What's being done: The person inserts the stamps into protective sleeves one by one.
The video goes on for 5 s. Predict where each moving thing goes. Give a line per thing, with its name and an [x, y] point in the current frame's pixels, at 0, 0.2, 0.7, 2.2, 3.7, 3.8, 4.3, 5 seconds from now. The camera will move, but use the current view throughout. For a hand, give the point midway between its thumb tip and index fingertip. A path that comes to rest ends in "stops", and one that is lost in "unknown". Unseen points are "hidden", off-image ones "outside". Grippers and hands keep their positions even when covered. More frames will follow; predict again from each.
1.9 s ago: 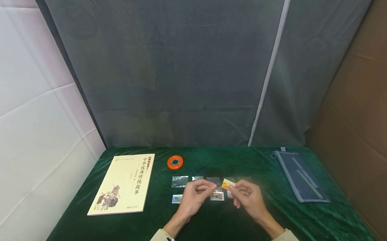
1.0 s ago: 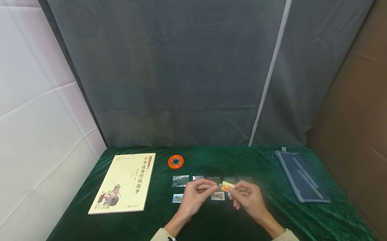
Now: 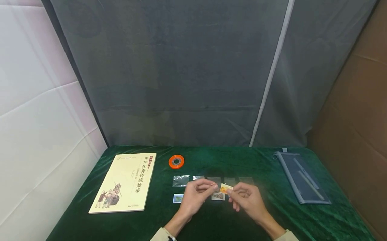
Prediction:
yellow-orange stamp: [226, 189] [226, 190] [226, 191] [225, 193] [223, 193] [223, 192] [223, 193] [236, 194]
clear plastic sleeve: [216, 188] [217, 189] [217, 190] [219, 192] [221, 193] [221, 193] [222, 193] [235, 193]
left hand: [209, 185] [210, 185] [210, 186] [212, 189] [212, 188] [212, 188] [213, 189] [226, 188]
right hand: [221, 193] [221, 194] [221, 195] [221, 196] [220, 194] [220, 195] [219, 194] [230, 188]

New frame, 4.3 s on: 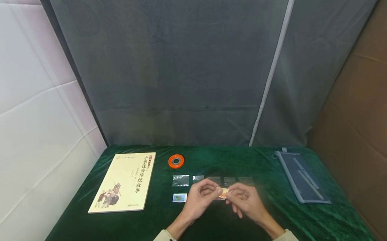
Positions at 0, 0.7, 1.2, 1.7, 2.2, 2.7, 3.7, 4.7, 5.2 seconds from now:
yellow-orange stamp: [223, 193] [236, 194] [262, 192] [265, 195] stops
clear plastic sleeve: [222, 193] [235, 193] [261, 191] [264, 195] stops
grey-blue landscape stamp: hidden hidden [251, 195] [251, 195] [251, 195] [251, 195] [249, 195] [222, 193] [226, 187]
clear plastic sleeve: [246, 180] [246, 180] [246, 180] [246, 180] [246, 180] [246, 180] [243, 181] [210, 192] [210, 191]
left hand: [212, 189] [226, 187] [249, 186] [252, 189] [251, 188] [238, 179] [234, 178] [204, 188] [204, 189]
right hand: [219, 194] [230, 188] [254, 185] [255, 188] [254, 186] [242, 189] [243, 192] [216, 192] [221, 189]

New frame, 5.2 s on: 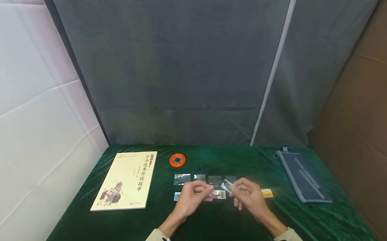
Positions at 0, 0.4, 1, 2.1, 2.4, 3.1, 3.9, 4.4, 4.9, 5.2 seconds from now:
grey-blue landscape stamp: [227, 185] [227, 187] [227, 188] [223, 193] stops

